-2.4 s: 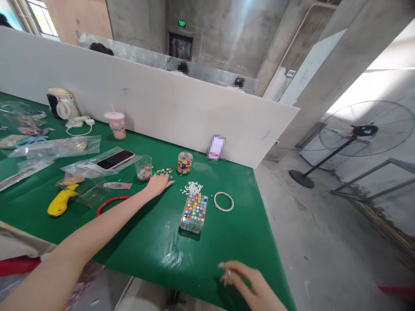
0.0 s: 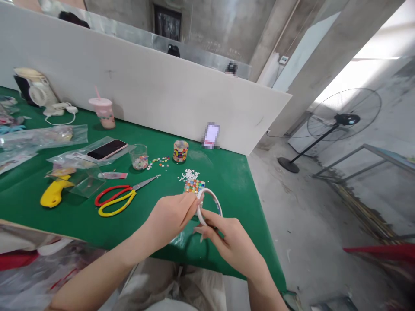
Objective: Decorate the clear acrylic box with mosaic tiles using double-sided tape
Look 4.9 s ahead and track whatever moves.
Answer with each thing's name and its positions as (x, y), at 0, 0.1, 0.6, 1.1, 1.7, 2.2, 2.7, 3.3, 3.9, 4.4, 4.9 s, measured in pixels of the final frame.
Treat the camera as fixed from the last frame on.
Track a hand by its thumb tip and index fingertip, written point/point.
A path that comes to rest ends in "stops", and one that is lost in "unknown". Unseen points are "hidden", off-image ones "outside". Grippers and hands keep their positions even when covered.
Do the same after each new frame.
white double-sided tape roll: (209, 207) (209, 210) (213, 222) (207, 222) (200, 227) (202, 227) (202, 227) (199, 223) (218, 202) stops
small mosaic tile: (198, 198) hidden hidden hidden (192, 223) (193, 222) hidden hidden hidden (193, 209) (198, 214)
left hand: (197, 199)/(190, 215) (199, 202)/(191, 216) (203, 234)/(198, 248) (186, 213)/(181, 233) (193, 216)/(188, 238) (196, 213)/(189, 238) (198, 219)/(188, 240) (198, 216)/(187, 236) (193, 209)/(185, 226) (199, 208)/(192, 223) (187, 210)/(189, 241)
right hand: (200, 226)/(190, 220) (201, 226)/(193, 227) (205, 241)/(201, 248) (204, 232)/(198, 239) (201, 228)/(196, 242) (203, 227)/(201, 243) (202, 226)/(200, 243) (198, 222)/(188, 233) (208, 204)/(208, 202) (196, 224)/(188, 210) (208, 217)/(201, 216)

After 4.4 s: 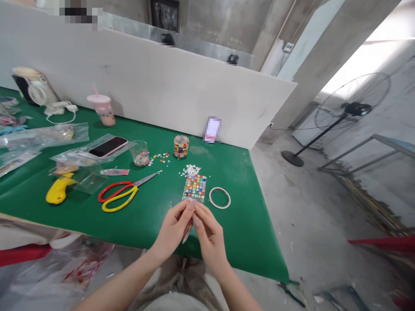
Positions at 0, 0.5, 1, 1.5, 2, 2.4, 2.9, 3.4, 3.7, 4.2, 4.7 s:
small mosaic tile: (193, 204) (197, 209) (200, 211) (203, 213) (206, 206) (205, 204) (203, 203) (205, 203) (213, 202) (215, 203) (203, 206)
left hand: (199, 203)/(193, 218) (186, 205)/(189, 236) (194, 227)/(200, 236) (196, 220)/(199, 232) (196, 215)/(204, 223) (194, 215)/(201, 223) (192, 215)/(201, 221) (190, 214)/(200, 215) (186, 203)/(193, 208) (180, 182)/(182, 187) (177, 167)/(176, 164)
right hand: (197, 219)/(188, 205) (207, 212)/(201, 211) (204, 221)/(201, 212) (203, 223)/(205, 216) (209, 210)/(208, 209) (206, 209)/(206, 206) (205, 206)/(203, 207) (211, 204)/(206, 202) (213, 203)/(211, 203) (220, 202)/(214, 205) (203, 206)/(203, 213)

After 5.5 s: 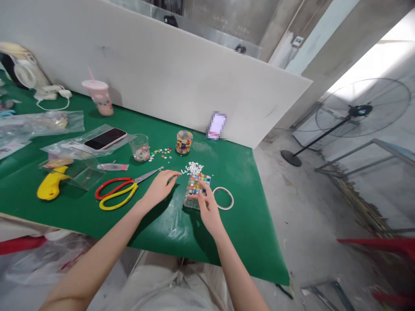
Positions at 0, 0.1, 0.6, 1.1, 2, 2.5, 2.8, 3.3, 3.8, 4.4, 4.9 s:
left hand: (176, 177)/(181, 176) (177, 180)/(182, 179) (180, 192)/(187, 190) (181, 197)/(189, 190) (190, 207)/(192, 184) (190, 204)/(191, 185) (191, 200)/(190, 181) (192, 199)/(190, 176) (195, 204)/(196, 169) (194, 205)/(203, 172) (193, 202)/(204, 172)
right hand: (198, 192)/(190, 188) (202, 192)/(193, 184) (199, 194)/(197, 180) (198, 199)/(186, 194) (203, 198)/(188, 198) (200, 198)/(188, 194) (197, 198)/(186, 194) (199, 198)/(187, 195) (209, 185)/(204, 174) (206, 178)/(203, 173) (210, 177)/(207, 169)

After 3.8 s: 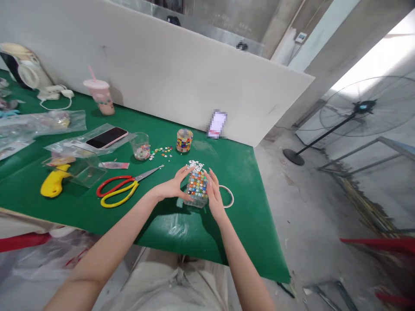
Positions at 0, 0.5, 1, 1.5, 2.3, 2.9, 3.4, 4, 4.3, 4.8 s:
small mosaic tile: hidden hidden hidden hidden hidden hidden hidden (174, 158) (193, 182) hidden
left hand: (195, 201)/(196, 168) (193, 203)/(203, 170) (192, 200)/(203, 171) (197, 194)/(190, 171) (195, 193)/(187, 170) (165, 158)/(162, 154) (173, 159)/(170, 154) (179, 156)/(178, 167) (198, 183)/(193, 186) (203, 216)/(220, 212)
right hand: (208, 183)/(204, 172) (206, 176)/(203, 171) (210, 175)/(207, 167) (213, 175)/(202, 170) (218, 177)/(203, 171) (219, 202)/(227, 197) (218, 202)/(222, 206) (232, 202)/(229, 208) (227, 212)/(226, 218) (226, 212)/(224, 219)

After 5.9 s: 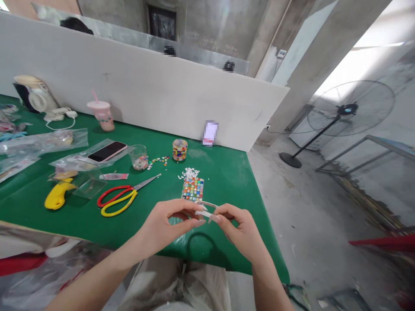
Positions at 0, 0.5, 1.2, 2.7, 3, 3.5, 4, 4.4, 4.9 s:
white double-sided tape roll: (207, 210) (209, 209) (211, 208) (219, 193) stops
small mosaic tile: (204, 219) (204, 216) (203, 214) (200, 197) (201, 192) (211, 190) (211, 191) (216, 195) (218, 198)
left hand: (197, 221)/(203, 212) (198, 217)/(203, 213) (201, 215)/(204, 213) (202, 198)/(204, 192) (200, 193)/(206, 189) (209, 187)/(199, 182) (210, 188)/(197, 178) (207, 206)/(219, 211) (209, 209)/(215, 217)
right hand: (212, 215)/(212, 223) (210, 214)/(211, 223) (210, 217)/(210, 225) (200, 205)/(189, 198) (202, 194)/(189, 199) (209, 193)/(200, 187) (212, 193)/(203, 195) (218, 192)/(210, 193) (218, 196)/(213, 195)

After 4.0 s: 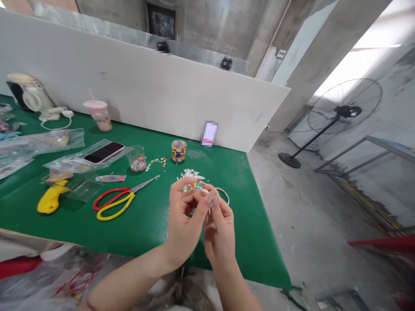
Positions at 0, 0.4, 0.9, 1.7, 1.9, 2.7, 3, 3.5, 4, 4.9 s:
small mosaic tile: (211, 197) (216, 202) (218, 205) (223, 210) (223, 209) (223, 208) (221, 207) (219, 206) (219, 201) hidden
left hand: (210, 194)/(196, 183) (207, 213)/(219, 219) (209, 217)/(215, 225) (215, 217)/(219, 230) (216, 215)/(219, 226) (215, 217)/(220, 224) (213, 217)/(217, 229) (210, 218)/(212, 233) (188, 190)/(192, 196) (162, 168)/(160, 164)
right hand: (212, 199)/(202, 201) (219, 199)/(210, 200) (218, 203)/(213, 203) (230, 205)/(216, 205) (230, 204)/(216, 202) (230, 202)/(214, 200) (228, 201)/(213, 201) (227, 198)/(211, 203) (224, 192)/(215, 200) (188, 206)/(183, 202)

